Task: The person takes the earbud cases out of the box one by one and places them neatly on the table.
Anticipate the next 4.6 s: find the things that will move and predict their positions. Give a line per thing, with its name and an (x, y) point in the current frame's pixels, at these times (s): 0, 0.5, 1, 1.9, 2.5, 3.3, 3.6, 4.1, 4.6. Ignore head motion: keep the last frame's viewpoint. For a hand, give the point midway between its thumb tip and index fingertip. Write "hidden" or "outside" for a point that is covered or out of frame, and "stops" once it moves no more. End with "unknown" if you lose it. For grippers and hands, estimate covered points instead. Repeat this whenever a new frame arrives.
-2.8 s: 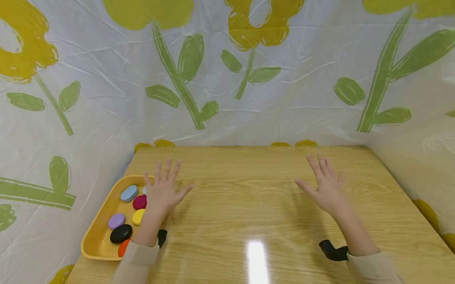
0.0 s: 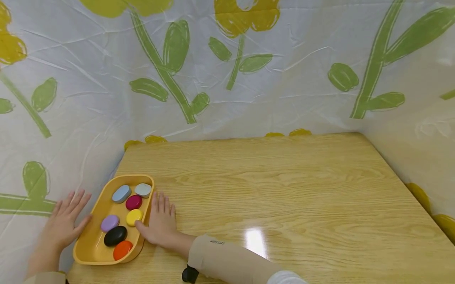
yellow-orange plastic tray: (114, 219) (115, 220) (116, 219) (131, 216) (147, 213) (172, 208) (181, 208) (196, 207) (208, 207)
left hand: (98, 203) (105, 205) (105, 205) (117, 203) (132, 201) (156, 198) unknown
right hand: (153, 206) (150, 206) (151, 206) (166, 200) (182, 195) (205, 191) unknown

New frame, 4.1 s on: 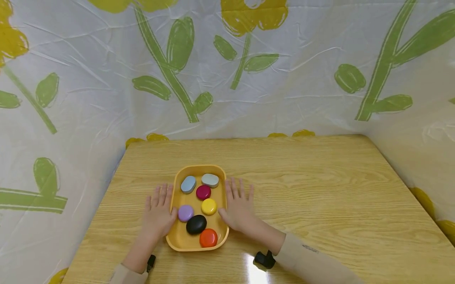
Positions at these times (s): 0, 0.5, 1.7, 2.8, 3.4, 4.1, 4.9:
yellow-orange plastic tray: (198, 208) (210, 208) (219, 210) stops
yellow earbud case: (209, 207) (209, 207) (209, 207) (226, 210) (231, 186) (262, 176) (263, 179)
left hand: (181, 196) (193, 195) (200, 197) unknown

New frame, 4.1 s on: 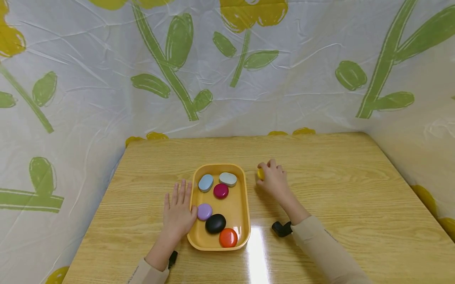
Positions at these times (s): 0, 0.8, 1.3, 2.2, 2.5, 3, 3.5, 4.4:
magenta earbud case: (221, 191) (221, 191) (221, 191) hidden hidden hidden (238, 169) (281, 175)
right hand: (265, 174) (268, 176) (248, 169) (220, 193) (221, 193) (220, 192) (242, 171) (285, 175)

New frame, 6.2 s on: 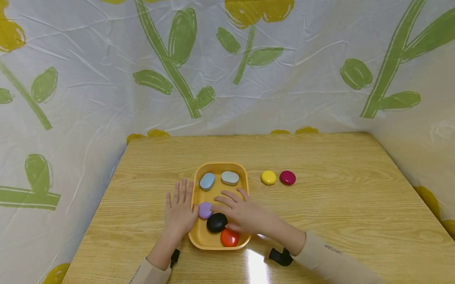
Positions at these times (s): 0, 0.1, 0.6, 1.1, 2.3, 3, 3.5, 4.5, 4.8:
orange-red earbud case: (230, 237) (230, 237) (228, 238) (227, 236) (225, 217) (283, 169) (306, 173) (307, 177) (307, 177)
right hand: (226, 218) (225, 227) (229, 240) (230, 239) (228, 221) (283, 169) (308, 174) (298, 165) (267, 165)

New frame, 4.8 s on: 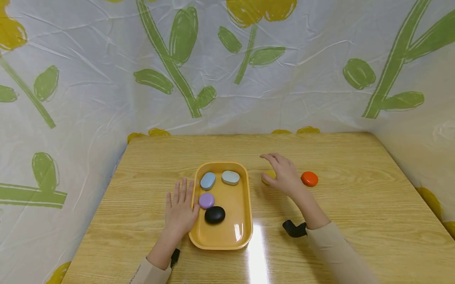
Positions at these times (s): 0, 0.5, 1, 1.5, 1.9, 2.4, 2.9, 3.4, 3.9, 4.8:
lavender earbud case: (207, 201) (207, 201) (205, 200) (206, 201) (207, 201) (210, 199) (214, 198) (242, 174) (309, 161) (333, 179)
right hand: (269, 166) (225, 186) (209, 201) (210, 201) (212, 201) (214, 199) (218, 199) (247, 176) (314, 161) (337, 177)

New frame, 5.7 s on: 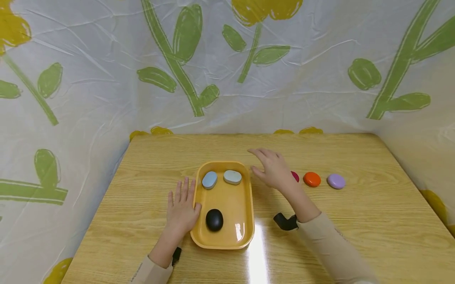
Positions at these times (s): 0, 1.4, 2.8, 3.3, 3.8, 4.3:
pale grey earbud case: (232, 177) (228, 179) (268, 187) (271, 194) (271, 194) hidden
right hand: (257, 159) (234, 182) (272, 191) (277, 198) (275, 194) (237, 176)

